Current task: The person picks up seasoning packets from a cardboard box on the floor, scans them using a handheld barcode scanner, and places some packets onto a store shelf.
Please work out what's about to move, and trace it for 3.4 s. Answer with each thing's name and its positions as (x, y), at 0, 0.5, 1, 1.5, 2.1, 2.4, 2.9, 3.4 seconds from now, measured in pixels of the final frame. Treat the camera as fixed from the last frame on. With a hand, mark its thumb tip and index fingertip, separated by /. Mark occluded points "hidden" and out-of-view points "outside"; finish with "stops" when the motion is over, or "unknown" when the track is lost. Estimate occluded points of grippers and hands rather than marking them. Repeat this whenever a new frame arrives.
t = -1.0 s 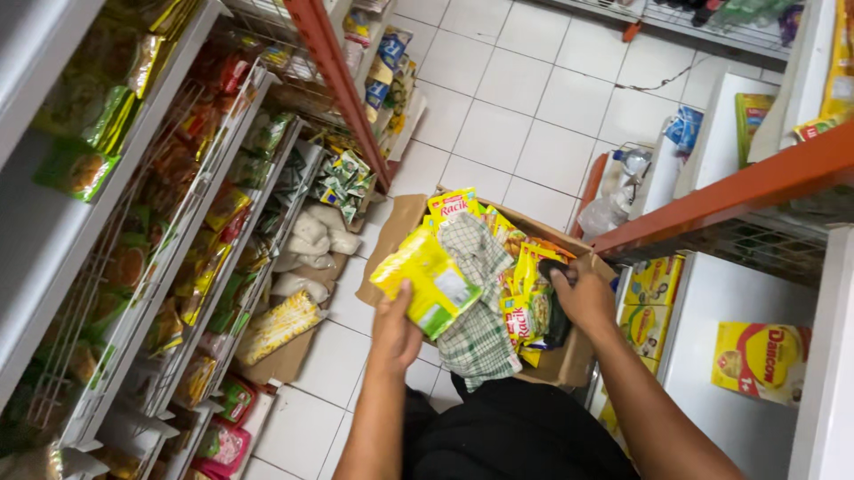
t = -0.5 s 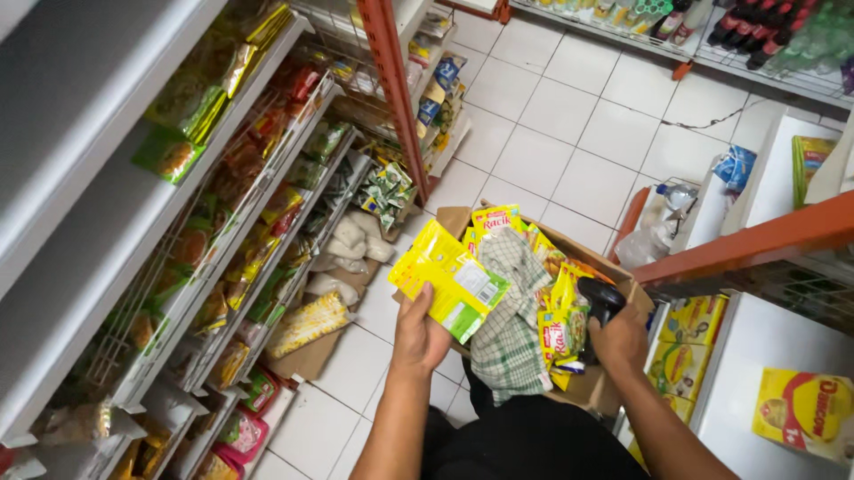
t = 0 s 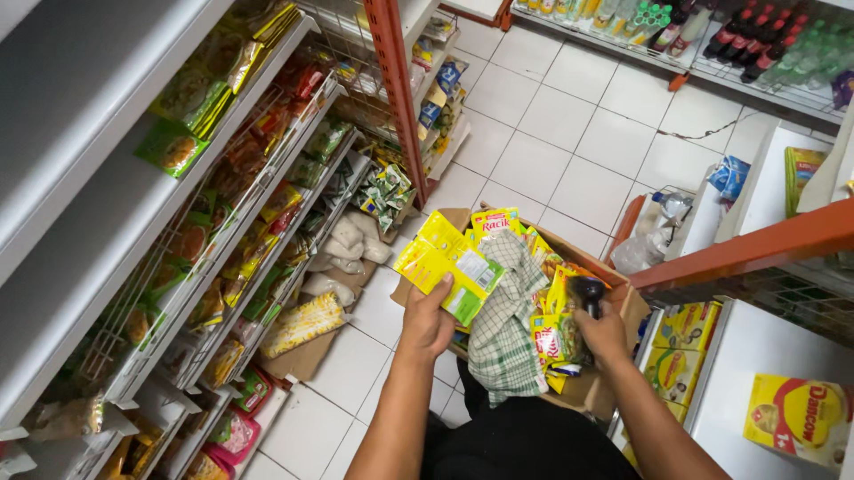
yellow-green Racik seasoning packet: (448, 268) (441, 266) (416, 280) (342, 344) (307, 348) (282, 329) (222, 115) (219, 110)
black handheld barcode scanner: (586, 293) (517, 324) (593, 297) (584, 302) (565, 360) (565, 360) hidden hidden
left hand: (447, 277)/(449, 257) (444, 274)/(448, 259) (403, 279)/(406, 268) (338, 302)/(352, 291) (233, 368)/(277, 331) (222, 337)/(248, 315) (238, 313)/(265, 300) (233, 318)/(259, 309)
right hand: (572, 315)/(583, 302) (515, 360)/(515, 321) (581, 311)/(595, 310) (583, 302)/(609, 294) (339, 337)/(339, 336) (308, 320)/(305, 306) (239, 105)/(241, 96) (228, 93)/(237, 73)

